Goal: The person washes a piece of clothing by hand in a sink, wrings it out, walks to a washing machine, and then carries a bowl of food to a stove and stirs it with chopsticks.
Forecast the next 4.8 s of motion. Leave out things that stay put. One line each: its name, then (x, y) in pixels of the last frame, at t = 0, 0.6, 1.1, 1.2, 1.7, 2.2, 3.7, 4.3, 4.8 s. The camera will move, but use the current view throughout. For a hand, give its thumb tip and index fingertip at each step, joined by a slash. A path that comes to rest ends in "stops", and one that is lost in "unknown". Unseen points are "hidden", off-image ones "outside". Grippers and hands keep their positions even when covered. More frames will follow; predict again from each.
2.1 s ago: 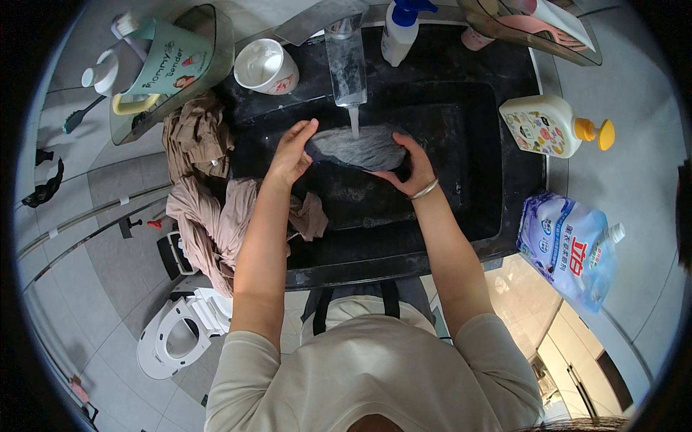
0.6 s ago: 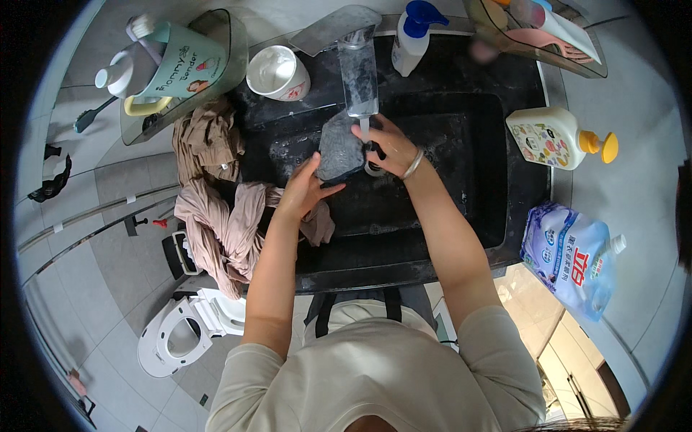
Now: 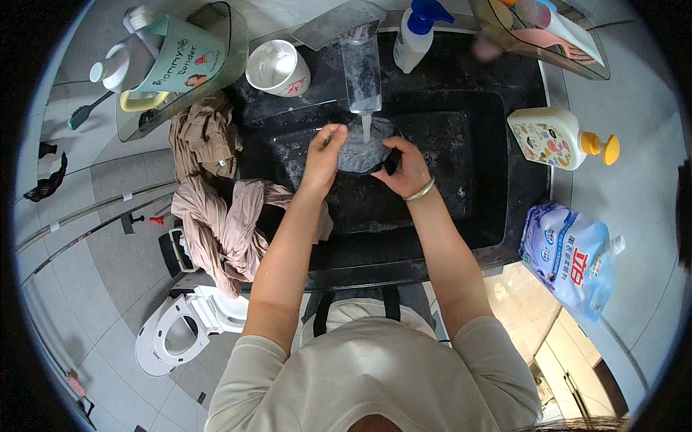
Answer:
navy and gray underwear: (363, 148) (370, 156) (379, 199) (379, 204) (377, 216) (386, 233) (372, 172) (368, 154) (358, 148)
left hand: (343, 127)/(345, 132) (368, 119)/(367, 122) (348, 192)/(345, 194) (353, 193)/(352, 195) (351, 231)/(341, 223) (316, 265)/(311, 254) (355, 144)/(366, 153) (322, 123)/(332, 126) (324, 116)/(337, 123)
right hand: (376, 168)/(384, 137) (372, 144)/(366, 132) (409, 191)/(405, 175) (407, 200)/(400, 182) (400, 221)/(407, 211) (454, 254)/(461, 239) (393, 147)/(373, 147) (390, 160)/(384, 156) (388, 137)/(374, 136)

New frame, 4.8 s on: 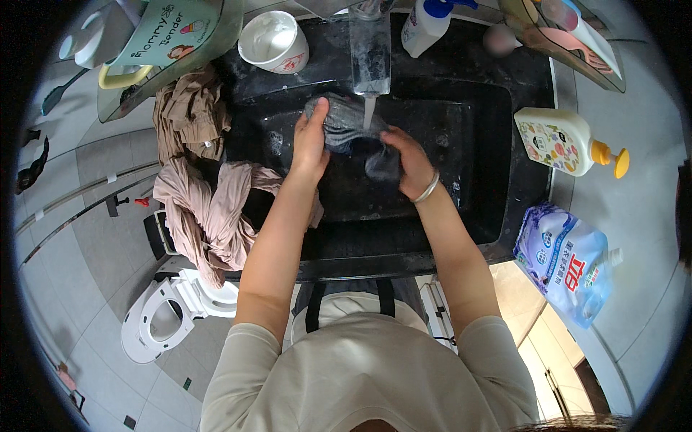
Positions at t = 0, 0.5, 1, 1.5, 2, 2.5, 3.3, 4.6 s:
navy and gray underwear: (355, 133) (381, 127) (374, 134) (369, 132) (398, 144) (370, 138) (359, 139) (372, 126)
left hand: (320, 97)/(334, 105) (401, 116)/(376, 115) (387, 120)/(378, 121) (349, 100)/(359, 103) (414, 131)/(394, 130) (340, 109)/(345, 118) (326, 124)/(329, 120) (311, 114)/(305, 124)
right hand: (388, 124)/(373, 121) (384, 115)/(362, 118) (396, 107)/(375, 110) (396, 108)/(386, 112) (402, 116)/(382, 116) (398, 113)/(378, 116) (393, 134)/(392, 123) (423, 136)/(416, 111)

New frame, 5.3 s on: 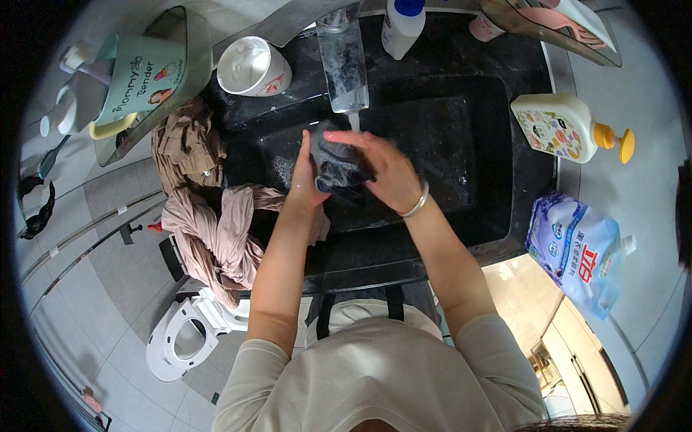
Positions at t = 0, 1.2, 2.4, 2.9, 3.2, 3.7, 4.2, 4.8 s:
navy and gray underwear: (338, 163) (348, 149) (356, 141) (366, 142) (357, 157) (386, 145) (356, 141) (379, 141)
left hand: (307, 133)/(334, 132) (298, 123)/(339, 123) (330, 125)/(333, 118) (308, 131)/(315, 121) (326, 124)/(352, 126) (405, 143)/(380, 137) (319, 107)/(337, 115) (391, 132)/(373, 139)
right hand: (349, 172)/(337, 139) (376, 158)/(371, 132) (381, 146)/(381, 140) (399, 146)/(392, 132) (387, 158)/(371, 139) (388, 114)/(369, 110) (385, 123)/(373, 123) (386, 130)/(363, 129)

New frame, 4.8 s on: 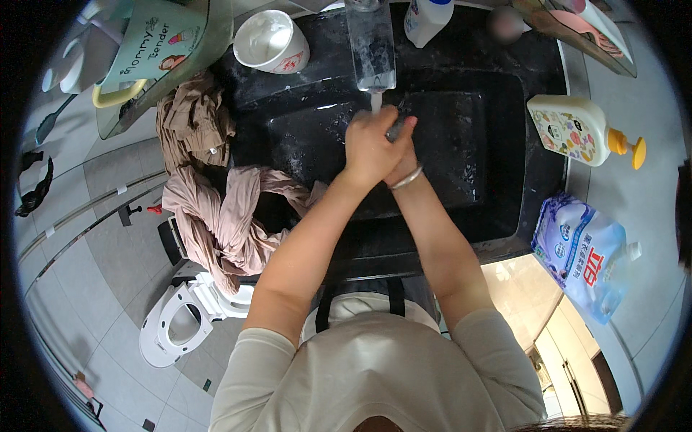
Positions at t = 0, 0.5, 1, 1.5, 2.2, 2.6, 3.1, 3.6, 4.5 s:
navy and gray underwear: (395, 129) (384, 195) (393, 209) (397, 224) (417, 218) (423, 206) (407, 212) (424, 216) (373, 145)
left hand: (409, 120)/(391, 126) (345, 204)/(345, 191) (348, 244)/(358, 236) (345, 239)/(356, 218) (389, 201)/(384, 186) (375, 203)/(371, 196) (402, 211)/(393, 199) (387, 209)/(381, 207) (344, 137)/(337, 126)
right hand: (402, 118)/(378, 116) (434, 203)/(426, 200) (429, 240)/(427, 225) (437, 259)/(446, 247) (451, 278)/(469, 268) (472, 248)/(482, 240) (417, 220)/(424, 209) (468, 191)/(469, 182) (404, 132)/(394, 121)

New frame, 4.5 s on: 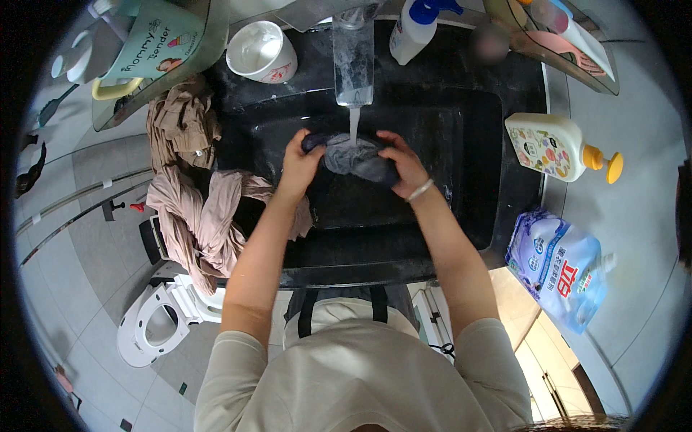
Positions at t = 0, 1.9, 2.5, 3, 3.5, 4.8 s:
navy and gray underwear: (353, 157) (367, 141) (352, 144) (345, 159) (357, 168) (336, 166)
left hand: (325, 147)/(319, 136) (372, 134)/(360, 124) (338, 107)/(335, 103) (330, 123)/(336, 122) (338, 161)/(338, 140) (255, 152)/(255, 138)
right hand: (382, 145)/(375, 134) (385, 112)/(359, 106) (374, 121)/(351, 120) (369, 124)/(353, 125) (373, 161)/(369, 148) (431, 200)/(432, 185)

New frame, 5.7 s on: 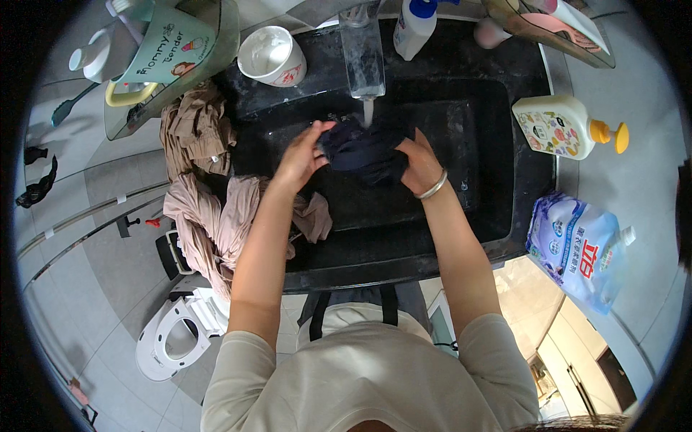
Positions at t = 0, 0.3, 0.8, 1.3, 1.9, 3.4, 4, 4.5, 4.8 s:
navy and gray underwear: (364, 147) (359, 153) (381, 128) (354, 152) (356, 138) (368, 142) (375, 132) (385, 127) (368, 134)
left hand: (315, 120)/(332, 127) (335, 108)/(353, 121) (406, 131)/(381, 116) (346, 93)/(350, 93) (322, 109)/(346, 114) (317, 122)/(329, 119) (325, 102)/(359, 107) (396, 115)/(385, 115) (360, 115)/(354, 102)
right hand: (387, 144)/(396, 126) (370, 146)/(361, 133) (394, 105)/(370, 100) (362, 133)/(345, 138) (362, 160)/(362, 135) (401, 141)/(408, 119) (423, 125)/(403, 105) (387, 104)/(368, 107) (381, 112)/(377, 107)

